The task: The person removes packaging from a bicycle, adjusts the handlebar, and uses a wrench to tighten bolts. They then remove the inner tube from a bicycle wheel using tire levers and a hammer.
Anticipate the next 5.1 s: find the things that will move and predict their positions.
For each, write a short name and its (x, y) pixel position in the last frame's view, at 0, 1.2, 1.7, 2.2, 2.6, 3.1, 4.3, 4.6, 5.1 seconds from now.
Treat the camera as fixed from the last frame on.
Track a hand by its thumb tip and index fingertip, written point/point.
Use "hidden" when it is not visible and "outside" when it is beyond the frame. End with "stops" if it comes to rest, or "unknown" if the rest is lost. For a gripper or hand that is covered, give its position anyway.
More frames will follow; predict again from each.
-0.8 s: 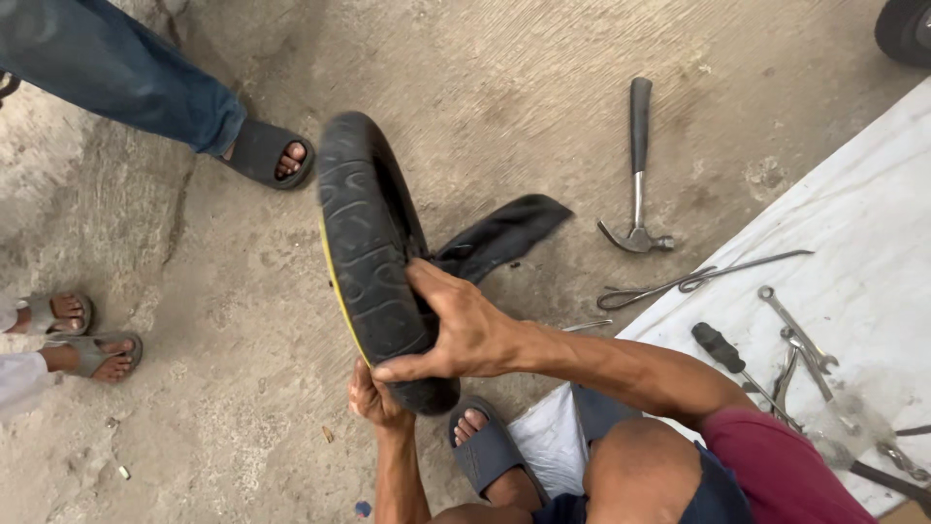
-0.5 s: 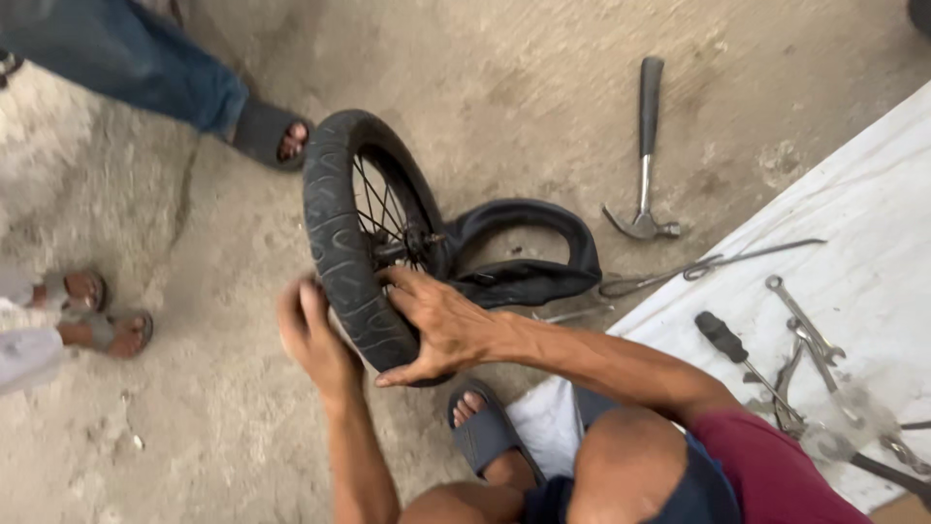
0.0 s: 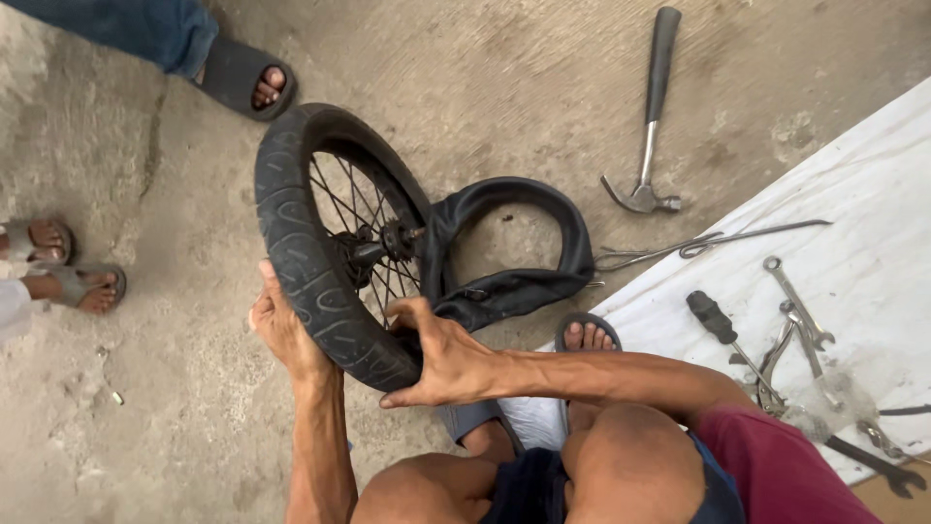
small spoked bicycle wheel with black tire: (354, 250) (367, 235) (370, 235) (348, 242) (386, 222) (451, 217) (421, 182) stops
black rubber inner tube: (506, 253) (511, 240) (525, 228) (603, 62) outside stops
left hand: (266, 266)/(315, 271) (286, 239)/(315, 229) (299, 229)/(327, 234) (280, 241)/(296, 244) (308, 189)/(339, 194) (354, 151)/(389, 169) (340, 101)/(329, 63) (355, 88)/(344, 54) (287, 20)/(324, 3)
right hand: (389, 407)/(390, 319) (417, 348)/(396, 310) (448, 237)/(466, 229) unknown

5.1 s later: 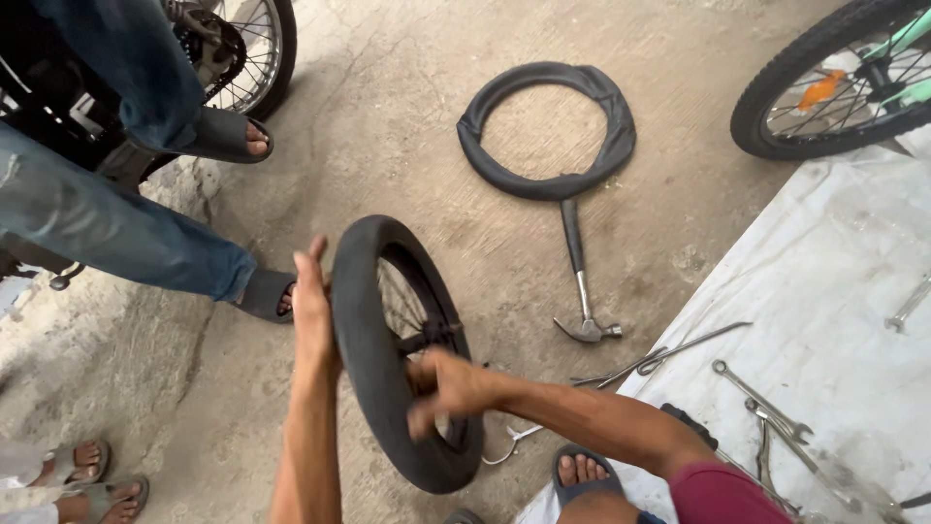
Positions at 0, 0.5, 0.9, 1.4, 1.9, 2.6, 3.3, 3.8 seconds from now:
small spoked bicycle wheel with black tire: (406, 352) (436, 373) (436, 349) (440, 337) (444, 373) (449, 337) (442, 338) (441, 329)
left hand: (304, 267)/(329, 249) (387, 358)/(369, 328) (387, 313)/(374, 284) (378, 275)/(374, 258) (413, 370)/(369, 328) (415, 304)/(393, 274) (420, 342)/(377, 297) (406, 331)/(376, 290)
right hand: (415, 419)/(416, 404) (449, 278)/(402, 275) (462, 351)/(405, 341) (510, 454)/(496, 431) (419, 295)/(396, 294) (469, 452)/(440, 434) (427, 300)/(407, 289) (453, 400)/(404, 379)

